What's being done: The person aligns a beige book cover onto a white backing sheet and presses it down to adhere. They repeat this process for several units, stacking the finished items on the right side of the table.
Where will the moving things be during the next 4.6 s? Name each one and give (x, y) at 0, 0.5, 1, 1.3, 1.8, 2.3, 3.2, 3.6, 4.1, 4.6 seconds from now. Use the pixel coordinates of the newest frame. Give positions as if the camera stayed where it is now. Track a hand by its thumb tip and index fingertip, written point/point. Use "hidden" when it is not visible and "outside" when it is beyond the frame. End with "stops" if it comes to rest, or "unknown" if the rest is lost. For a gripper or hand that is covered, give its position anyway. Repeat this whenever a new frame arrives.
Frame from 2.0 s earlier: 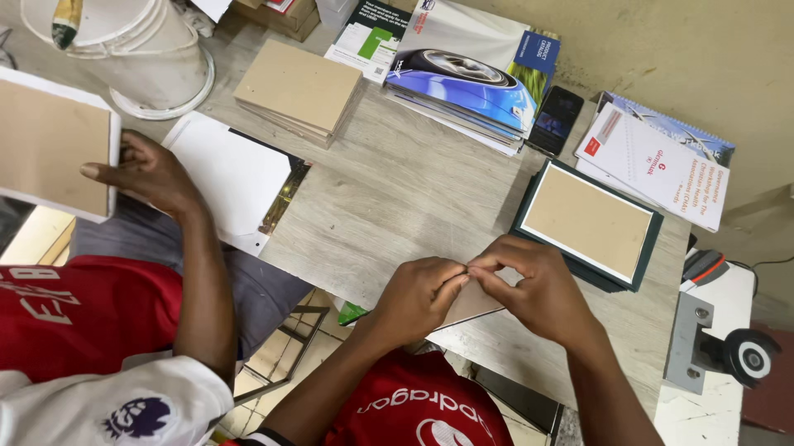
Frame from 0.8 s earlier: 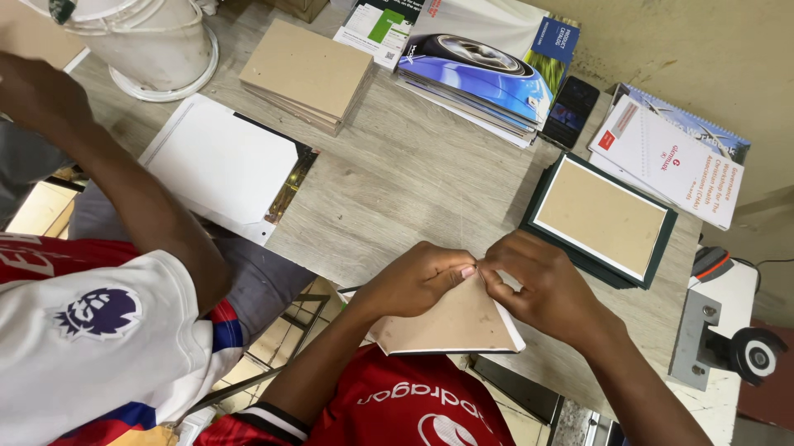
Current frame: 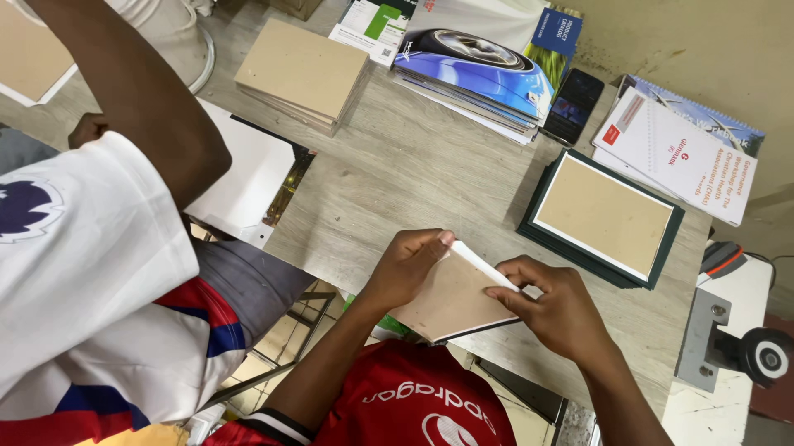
left hand: (445, 233)/(442, 267) (425, 222)/(433, 249) (428, 225)/(435, 246) (432, 228)/(439, 248) (434, 237)/(440, 241) (441, 229)/(450, 222) (468, 262)/(476, 242) (474, 268)/(481, 249) (468, 261)/(473, 246) (466, 263)/(476, 243)
right hand: (494, 294)/(490, 280) (541, 281)/(523, 274) (541, 270)/(527, 269) (527, 268)/(517, 265) (518, 266)/(514, 258) (511, 256)/(508, 253) (479, 258)/(490, 248) (472, 266)/(490, 244) (479, 267)/(476, 235) (495, 284)/(492, 249)

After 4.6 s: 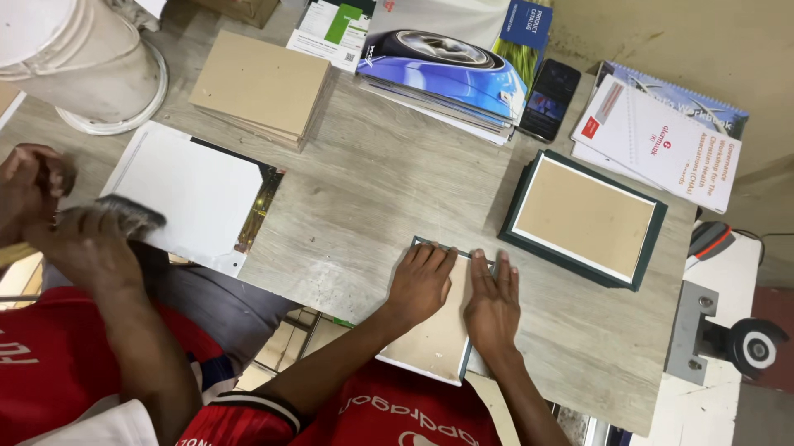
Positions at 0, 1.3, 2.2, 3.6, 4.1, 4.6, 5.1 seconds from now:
beige board wrapped in dark green cover: (438, 312) (439, 315) (437, 316) (504, 331) (501, 256) (505, 321) (486, 350)
left hand: (447, 272)/(457, 251) (456, 291)/(431, 246) (420, 264)/(410, 242) (473, 286)/(442, 312) (425, 283)/(430, 304) (519, 283)/(506, 232) (496, 288)/(481, 304)
right hand: (480, 290)/(474, 255) (458, 284)/(460, 255) (495, 300)/(497, 287) (524, 276)/(543, 231) (568, 271)/(560, 292) (523, 279)/(510, 289) (497, 289)/(513, 309)

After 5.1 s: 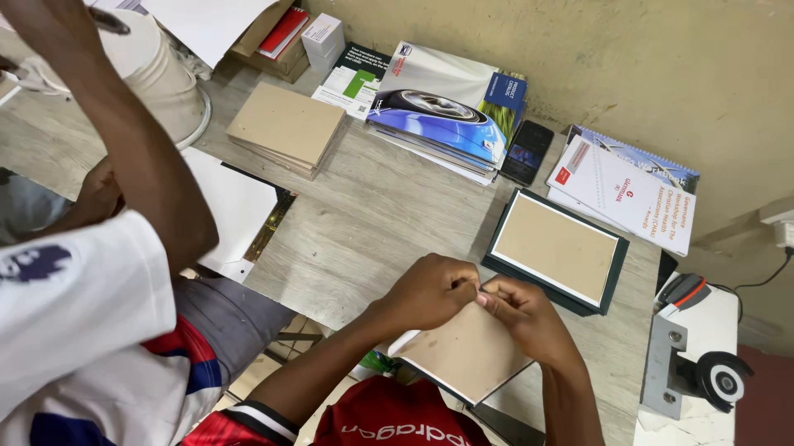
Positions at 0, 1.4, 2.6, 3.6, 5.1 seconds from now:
beige board wrapped in dark green cover: (466, 347) (512, 368) (471, 303) (424, 312) (409, 316)
left hand: (475, 289)/(462, 303) (479, 303)/(481, 314) (416, 268)/(439, 255) (430, 266)/(423, 295) (411, 259)/(404, 284)
right hand: (478, 295)/(491, 314) (492, 312)/(486, 321) (520, 277)/(519, 282) (443, 270)/(439, 267) (428, 279)/(413, 261)

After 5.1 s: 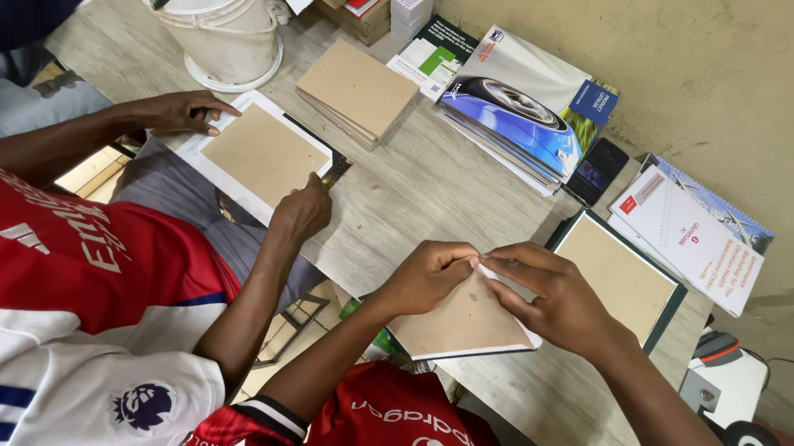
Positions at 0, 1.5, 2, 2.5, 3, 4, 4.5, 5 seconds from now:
beige board wrapped in dark green cover: (463, 316) (462, 316) (454, 321) (448, 337) (456, 327) (453, 335) stops
left hand: (476, 259)/(463, 282) (447, 251)/(455, 254) (429, 262)/(437, 262) (437, 268)/(444, 274) (450, 277)/(457, 259) (479, 304)/(485, 286) (478, 302)/(483, 285) (478, 305)/(487, 292)
right hand: (491, 284)/(479, 262) (534, 305)/(526, 299) (519, 296)/(509, 289) (504, 304)/(503, 296) (518, 297)/(514, 288) (479, 301)/(495, 293) (477, 303)/(488, 285) (480, 306)/(497, 288)

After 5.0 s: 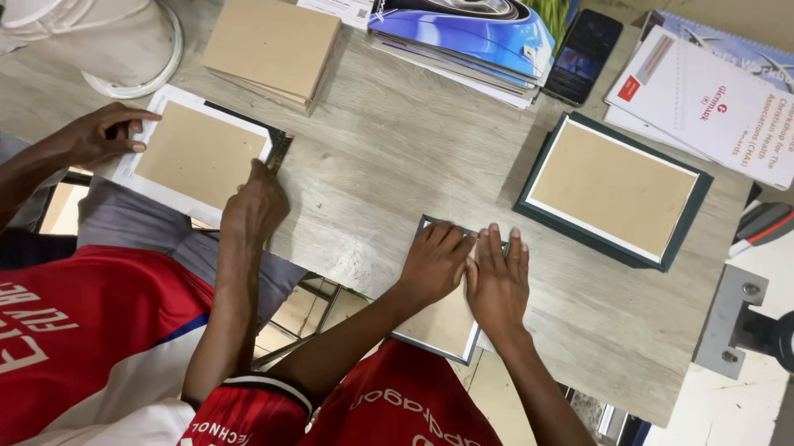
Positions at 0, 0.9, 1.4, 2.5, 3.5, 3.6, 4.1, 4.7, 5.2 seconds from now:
beige board wrapped in dark green cover: (444, 294) (449, 291) (448, 294) (499, 335) (509, 353) (509, 357) (510, 352) (498, 345) (498, 299)
left hand: (467, 254)/(474, 238) (470, 270)/(440, 225) (452, 263)/(433, 225) (456, 303)/(416, 328) (484, 289)/(451, 329) (485, 302)/(453, 332) (451, 352)/(472, 333) (426, 358)/(443, 339) (418, 305)/(395, 337)
right hand: (467, 256)/(482, 232) (477, 263)/(492, 242) (502, 259)/(485, 262) (540, 279)/(572, 312) (518, 295)/(522, 314) (515, 296)/(516, 314) (525, 278)/(525, 299) (561, 300)/(548, 279) (539, 333)/(538, 316)

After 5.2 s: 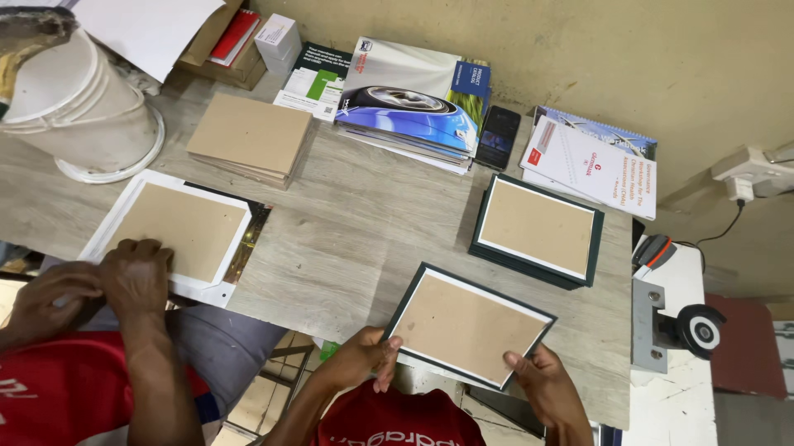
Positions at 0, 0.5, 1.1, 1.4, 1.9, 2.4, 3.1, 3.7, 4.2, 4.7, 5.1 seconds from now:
beige board wrapped in dark green cover: (469, 327) (542, 242) (534, 234) (537, 227) (575, 216) (571, 221) (567, 223) (540, 224) (537, 235) (542, 232) (542, 232)
beige board on white backing sheet: (177, 233) (177, 233) (177, 233) (177, 233) (177, 233) (177, 233) (177, 233) (177, 233) (177, 233) (365, 240) (357, 242)
left hand: (402, 339)/(385, 374) (482, 214)/(473, 185) (487, 221)/(479, 190) (494, 205)/(488, 177) (505, 202)/(508, 158) (533, 191)/(527, 171) (545, 202)/(520, 192) (524, 183)/(494, 163) (516, 189)/(506, 179) (319, 215)/(306, 217) (320, 225)/(308, 225)
right hand: (508, 354)/(504, 342) (579, 255)/(585, 227) (592, 253)/(596, 231) (574, 243)/(606, 230) (618, 234)/(646, 214) (658, 222)/(629, 219) (646, 236)/(628, 236) (585, 205)/(604, 219) (591, 213)/(599, 208) (443, 255)/(432, 250) (419, 248)/(413, 251)

